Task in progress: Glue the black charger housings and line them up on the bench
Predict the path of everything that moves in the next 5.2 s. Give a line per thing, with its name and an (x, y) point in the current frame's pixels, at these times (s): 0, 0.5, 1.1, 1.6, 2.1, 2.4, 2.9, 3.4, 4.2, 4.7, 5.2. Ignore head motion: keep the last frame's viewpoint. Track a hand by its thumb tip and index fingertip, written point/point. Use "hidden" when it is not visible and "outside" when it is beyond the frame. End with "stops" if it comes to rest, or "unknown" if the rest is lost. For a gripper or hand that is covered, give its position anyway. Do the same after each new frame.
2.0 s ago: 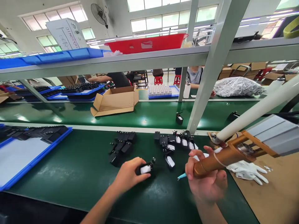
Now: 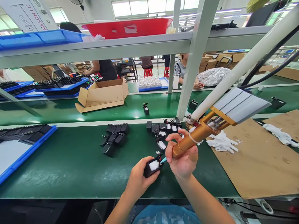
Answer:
gold glue dispenser gun: (196, 136) (191, 134) (191, 132) (198, 129) (199, 130) (199, 130) (199, 130) (201, 129) (204, 130) hidden hidden
black charger housing: (153, 166) (157, 164) (156, 162) (150, 160) (151, 161) (150, 163) (153, 166) (142, 166) (114, 148) stops
black charger housing: (146, 110) (146, 110) (146, 110) (146, 110) (146, 110) (146, 110) (146, 110) (146, 110) (146, 110) (126, 110) (113, 111)
left hand: (156, 171)/(154, 161) (160, 168)/(159, 157) (159, 166)/(158, 157) (155, 161)/(157, 151) (152, 161)/(158, 151) (154, 163)/(157, 156) (154, 164)/(156, 152) (138, 155)/(142, 145) (115, 143)/(110, 135) unknown
right hand: (196, 145)/(180, 135) (191, 143)/(176, 130) (195, 143)/(178, 129) (200, 137)/(187, 127) (201, 138)/(187, 135) (201, 138)/(187, 135) (201, 138)/(188, 131) (201, 137)/(188, 126) (204, 138)/(190, 126) unknown

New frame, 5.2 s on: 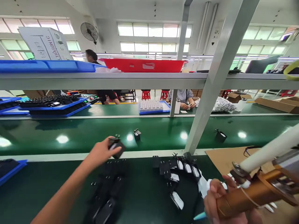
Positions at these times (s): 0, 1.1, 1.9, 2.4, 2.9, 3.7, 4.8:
gold glue dispenser gun: hidden (249, 192) (250, 190) (252, 192) (260, 209) (266, 218) (258, 205)
black charger housing: (117, 148) (158, 189) stops
black charger housing: (137, 134) (124, 134) outside outside outside outside outside
left hand: (119, 147)/(116, 142) (129, 133)/(127, 130) outside/(172, 223) outside outside outside outside/(167, 223)

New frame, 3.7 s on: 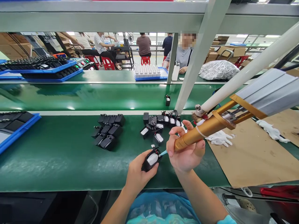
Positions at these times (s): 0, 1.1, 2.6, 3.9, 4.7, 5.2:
gold glue dispenser gun: (205, 130) (204, 125) (206, 124) (208, 123) (209, 130) (209, 124)
black charger housing: (151, 160) (147, 157) (146, 152) (80, 135) hidden hidden
black charger housing: (168, 100) (168, 100) (168, 100) (168, 100) (104, 92) (115, 129)
left hand: (154, 162)/(153, 152) (149, 160)/(149, 148) (146, 147)/(147, 144) (87, 133)/(87, 129) (112, 96)/(110, 95) (118, 133)/(118, 117)
right hand: (203, 138)/(185, 123) (205, 134)/(187, 119) (207, 131)/(192, 117) (208, 131)/(193, 117) (212, 137)/(194, 121) (208, 132)/(192, 118)

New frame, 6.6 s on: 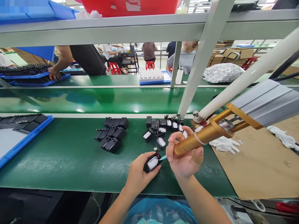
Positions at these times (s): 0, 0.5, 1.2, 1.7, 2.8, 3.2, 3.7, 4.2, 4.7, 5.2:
gold glue dispenser gun: (203, 136) (205, 137) (198, 137) (200, 135) (207, 132) (207, 132) (208, 132) (207, 132) stops
black charger housing: (152, 163) (153, 164) (158, 163) (154, 161) (151, 160) (149, 161) (149, 158) (135, 162) (52, 159) (78, 127)
left hand: (157, 165)/(155, 154) (158, 167)/(157, 156) (162, 167)/(163, 154) (157, 165)/(159, 154) (151, 162)/(157, 149) (153, 160)/(154, 155) (152, 160)/(154, 149) (134, 148)/(144, 146) (83, 149)/(81, 143) (97, 125)/(95, 123)
right hand: (202, 146)/(185, 129) (205, 146)/(185, 136) (198, 146)/(179, 131) (203, 145)/(182, 126) (207, 141)/(191, 125) stops

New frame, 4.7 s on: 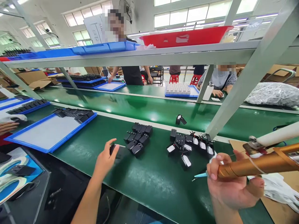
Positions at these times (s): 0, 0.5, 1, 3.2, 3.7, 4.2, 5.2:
gold glue dispenser gun: (259, 165) (259, 164) (257, 165) hidden hidden (248, 176) (255, 171)
black charger housing: (118, 152) (124, 128) hidden hidden hidden hidden (128, 136)
black charger housing: (179, 119) (179, 119) (179, 119) (160, 176) (160, 176) (166, 184) (174, 187)
left hand: (117, 146)/(115, 141) (128, 127)/(126, 125) (141, 117)/(139, 114) (168, 184)/(166, 162) (163, 172)/(162, 169) (172, 190)/(170, 170) (176, 189)/(173, 172)

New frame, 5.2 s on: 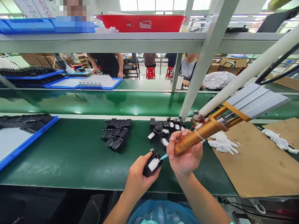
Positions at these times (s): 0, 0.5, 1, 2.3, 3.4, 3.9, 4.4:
black charger housing: (153, 164) (154, 161) (159, 162) (153, 159) (153, 162) (152, 161) (140, 162)
left hand: (157, 167)/(153, 154) (157, 165)/(155, 151) (163, 165)/(163, 150) (153, 156)/(157, 152) (154, 159)/(155, 155) (154, 158)/(151, 149) (135, 153)/(143, 147)
right hand: (201, 142)/(184, 135) (199, 141)/(183, 126) (198, 143)/(182, 137) (208, 137)/(194, 124) stops

